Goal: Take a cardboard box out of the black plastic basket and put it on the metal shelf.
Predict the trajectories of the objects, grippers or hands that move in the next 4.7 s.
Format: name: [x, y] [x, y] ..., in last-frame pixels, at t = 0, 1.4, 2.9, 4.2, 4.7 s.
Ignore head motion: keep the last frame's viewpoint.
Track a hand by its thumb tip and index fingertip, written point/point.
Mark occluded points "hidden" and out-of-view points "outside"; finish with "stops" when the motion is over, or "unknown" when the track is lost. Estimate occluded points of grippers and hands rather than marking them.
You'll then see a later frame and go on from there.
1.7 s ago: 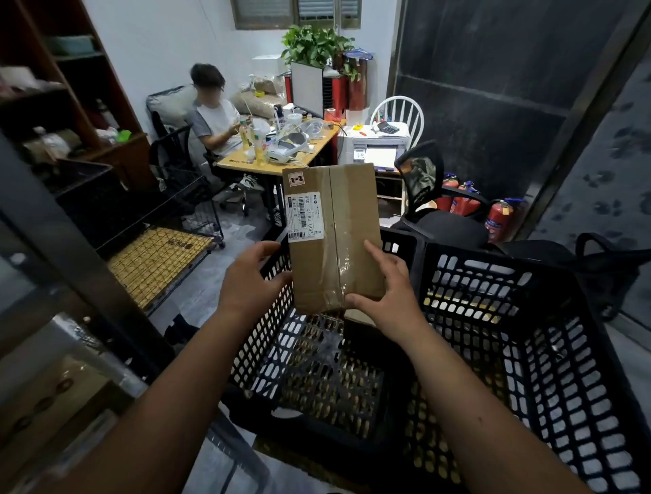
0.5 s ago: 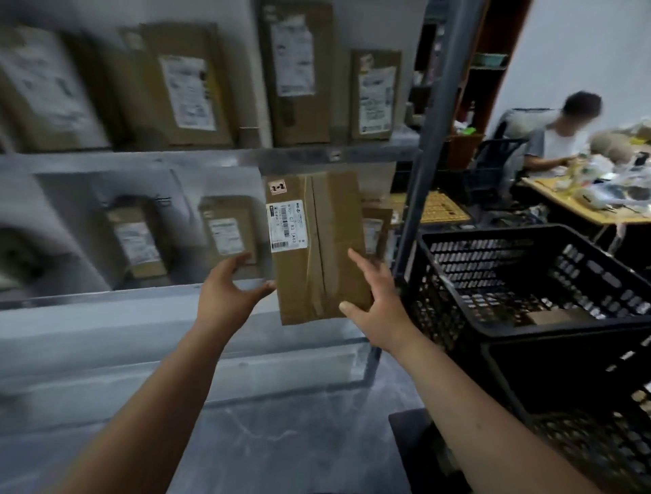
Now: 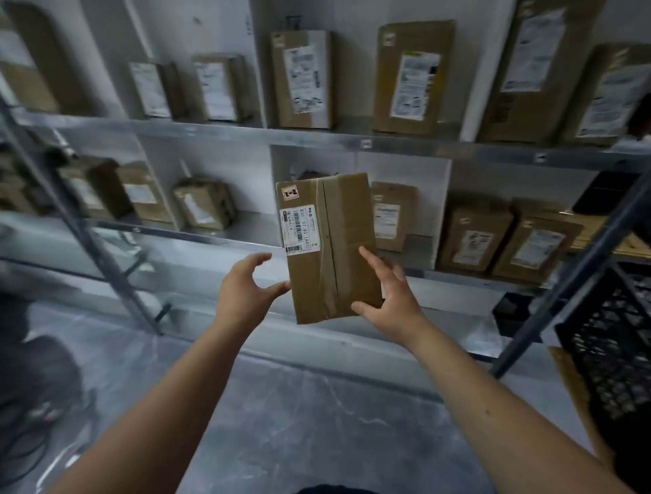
taped cardboard box with small barcode label: [330, 247] [240, 211] [275, 206] [270, 211] [270, 211]
left hand: [290, 283]/[269, 256] [205, 224]/[193, 212] [230, 212]/[237, 204] [253, 252]/[262, 240] [356, 287]/[372, 269]
right hand: [351, 302]/[360, 246] [240, 233]/[241, 188] [265, 231]/[263, 201] [266, 258]/[282, 249] [371, 304]/[393, 296]

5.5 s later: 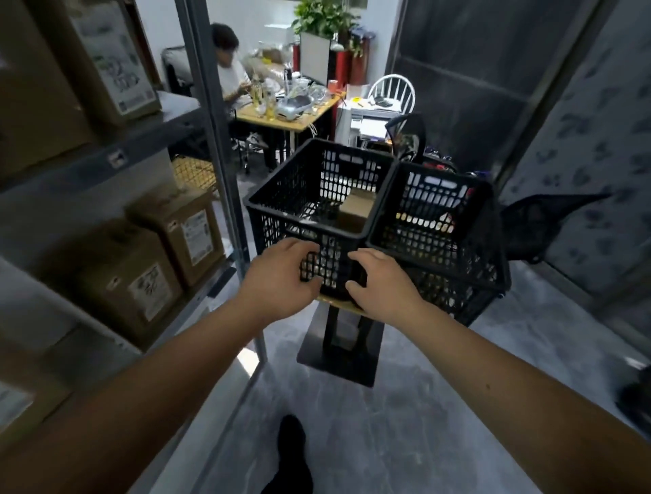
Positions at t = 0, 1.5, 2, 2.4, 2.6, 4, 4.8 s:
small cardboard box with large white QR label: [357, 210] [358, 198] [343, 205] [338, 209] [336, 209] [340, 168] [340, 162]
left hand: [322, 276]/[316, 240] [324, 206]/[322, 203] [316, 206]/[314, 202] [309, 215]/[311, 207] [310, 212]/[313, 206] [318, 159]/[325, 156] [302, 147]/[307, 161]
right hand: [348, 278]/[350, 249] [345, 215]/[355, 200] [332, 218]/[335, 212] [331, 231]/[341, 203] [334, 228]/[341, 203] [360, 156]/[357, 159] [346, 171]/[368, 149]

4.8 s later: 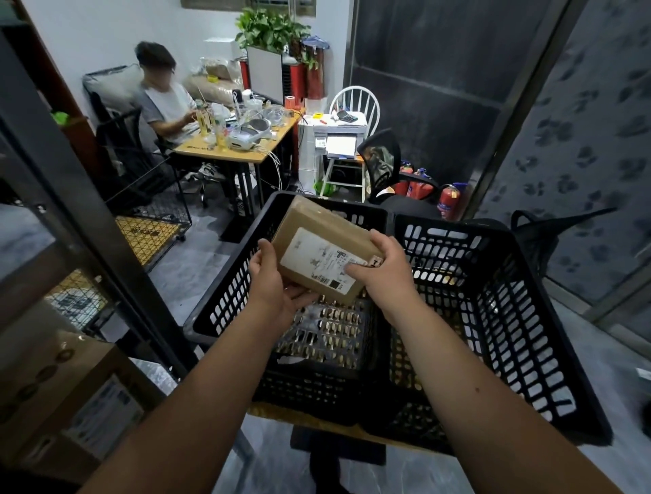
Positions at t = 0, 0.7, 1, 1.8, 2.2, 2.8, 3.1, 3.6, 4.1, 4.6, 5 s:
small cardboard box with large white QR label: [325, 252] [320, 246] [313, 254] [306, 233] [302, 220] [350, 223] [338, 285] hidden hidden hidden hidden
left hand: [266, 240]/[276, 251] [281, 275]/[242, 228] [306, 306]/[284, 234] [298, 296]/[277, 223] [268, 273]/[261, 210] [304, 262]/[260, 212] [289, 351]/[207, 305] unknown
right hand: [338, 269]/[364, 228] [342, 259]/[363, 216] [334, 251]/[365, 210] [316, 276]/[330, 213] [314, 264]/[328, 201] [350, 267]/[354, 201] [346, 325]/[329, 246] unknown

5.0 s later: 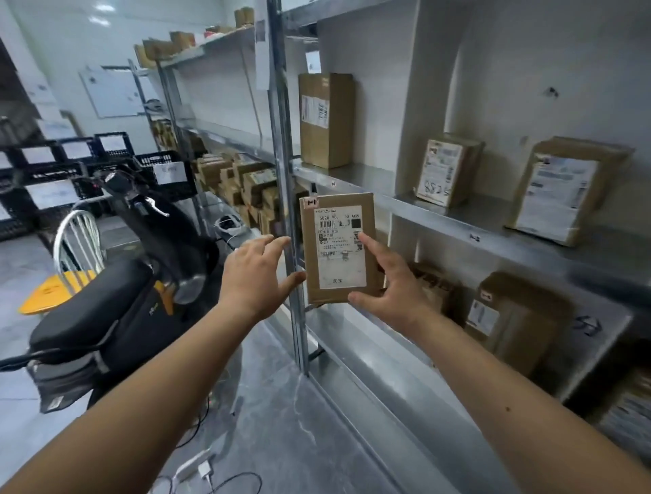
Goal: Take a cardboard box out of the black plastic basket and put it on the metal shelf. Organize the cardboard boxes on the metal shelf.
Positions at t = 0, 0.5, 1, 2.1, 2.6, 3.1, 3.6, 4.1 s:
small cardboard box with large white QR label: [340, 249] [339, 172] [348, 145] [369, 146] stops
left hand: [306, 269]/[283, 236] [310, 191]/[295, 160] [328, 158]/[327, 132] [350, 159]/[354, 147] [357, 157]/[359, 150] [354, 165]/[354, 155] [341, 175]/[345, 161] [331, 226]/[342, 204]
right hand: [349, 295]/[358, 232] [347, 206]/[351, 157] [347, 180]/[356, 135] [371, 181]/[368, 145] [373, 184]/[372, 143] [363, 185]/[375, 148] [350, 194]/[364, 170] [340, 231]/[358, 207]

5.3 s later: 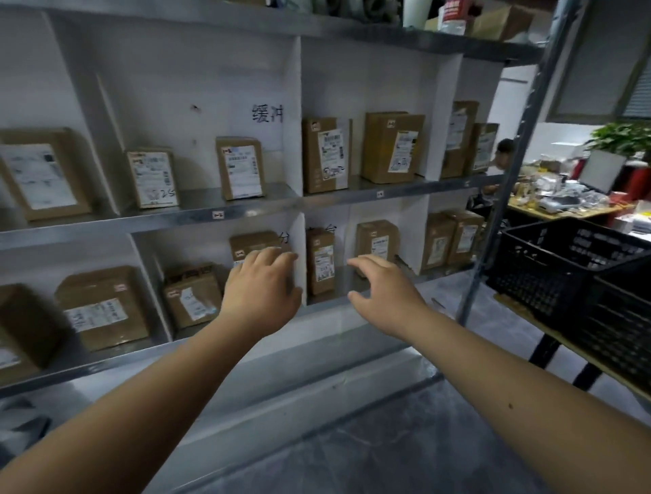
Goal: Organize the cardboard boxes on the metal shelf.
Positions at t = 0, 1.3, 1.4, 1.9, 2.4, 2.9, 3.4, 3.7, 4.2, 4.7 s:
left hand: [302, 287]/[295, 248] outside outside outside outside outside outside outside [33, 201]/[7, 157] [30, 199]/[21, 157]
right hand: [352, 290]/[350, 259] outside outside outside outside outside outside [8, 234]/outside [66, 201]/[50, 156] [75, 197]/[47, 155]

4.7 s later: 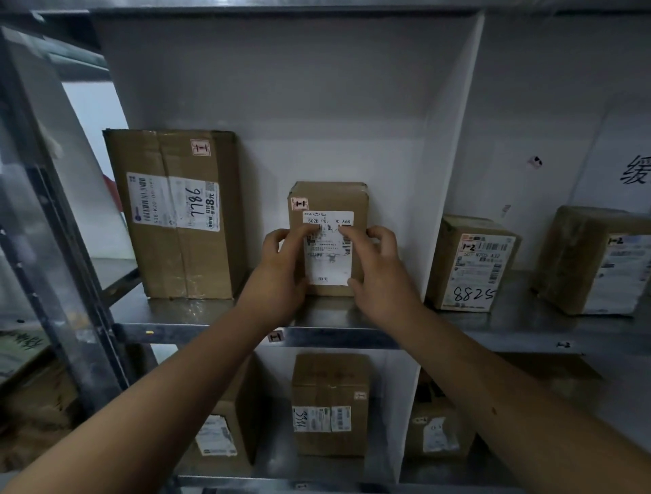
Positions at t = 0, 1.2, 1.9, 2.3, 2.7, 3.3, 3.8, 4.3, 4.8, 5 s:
small cardboard box marked 8825: [472, 265] [472, 265] [476, 262] [463, 252] [458, 250] stops
small cardboard box with blue-marked label: [598, 262] [598, 262] [598, 262] [598, 262] [598, 262] [598, 262] [607, 258] [593, 248] [636, 253] [636, 253]
left hand: [304, 278]/[313, 227] [470, 381]/[468, 316] [471, 314]/[474, 258] [464, 296]/[459, 244] [462, 295]/[453, 242] [540, 319]/[531, 273] [605, 302]/[614, 248] [563, 290]/[580, 255] [639, 337]/[633, 297] outside
right hand: [353, 282]/[343, 227] [512, 375]/[519, 321] [504, 299]/[496, 248] [495, 280]/[483, 238] [488, 279]/[477, 240] [570, 321]/[563, 282] [636, 300]/[650, 246] [615, 291]/[608, 246] outside outside

